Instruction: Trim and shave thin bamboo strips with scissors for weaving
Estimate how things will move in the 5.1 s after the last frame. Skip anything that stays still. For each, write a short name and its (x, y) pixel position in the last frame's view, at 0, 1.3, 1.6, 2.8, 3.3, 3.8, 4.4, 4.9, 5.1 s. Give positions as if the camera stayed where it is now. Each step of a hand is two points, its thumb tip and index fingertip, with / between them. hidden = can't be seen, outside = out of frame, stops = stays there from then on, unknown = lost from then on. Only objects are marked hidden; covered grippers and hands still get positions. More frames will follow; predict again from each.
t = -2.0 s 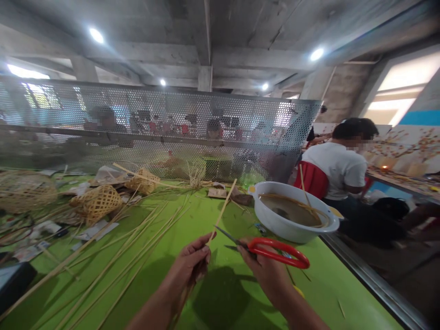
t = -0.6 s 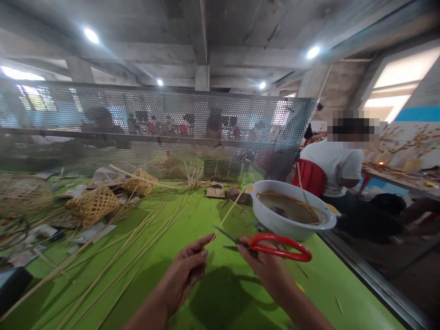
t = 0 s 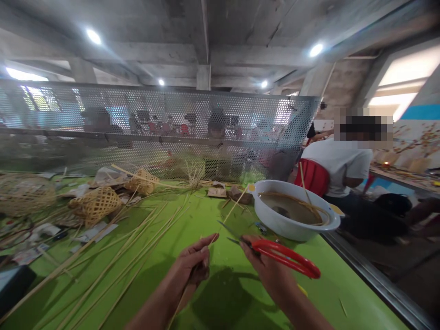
scissors with red and yellow handles: (259, 247) (255, 248) (257, 247) (250, 252) (258, 243) (248, 252) (255, 248) (254, 254) (255, 256)
right hand: (240, 249)/(238, 251) (240, 250)/(238, 255) (240, 250)/(237, 253) (238, 252)/(239, 260) (241, 245)/(242, 255) (237, 250)/(242, 262) (241, 245)/(247, 258) (239, 253)/(244, 264) (239, 252)/(243, 263)

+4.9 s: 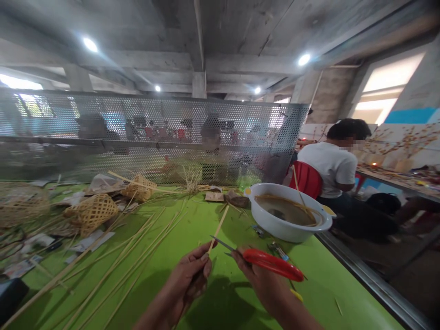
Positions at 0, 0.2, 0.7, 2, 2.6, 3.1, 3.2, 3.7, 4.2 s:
scissors with red and yellow handles: (251, 257) (252, 258) (248, 260) hidden (269, 242) (253, 265) (251, 268) (238, 263) (220, 249)
thin bamboo strip: (209, 251) (208, 251) (205, 248) (226, 239) (213, 268) (206, 275) stops
left hand: (210, 256)/(215, 244) (210, 255)/(215, 242) (207, 250)/(212, 241) (240, 238)/(226, 250) (226, 273)/(233, 267) (242, 255)/(245, 240) (246, 260)/(247, 241) (248, 273)/(247, 254) (222, 257)/(221, 237)

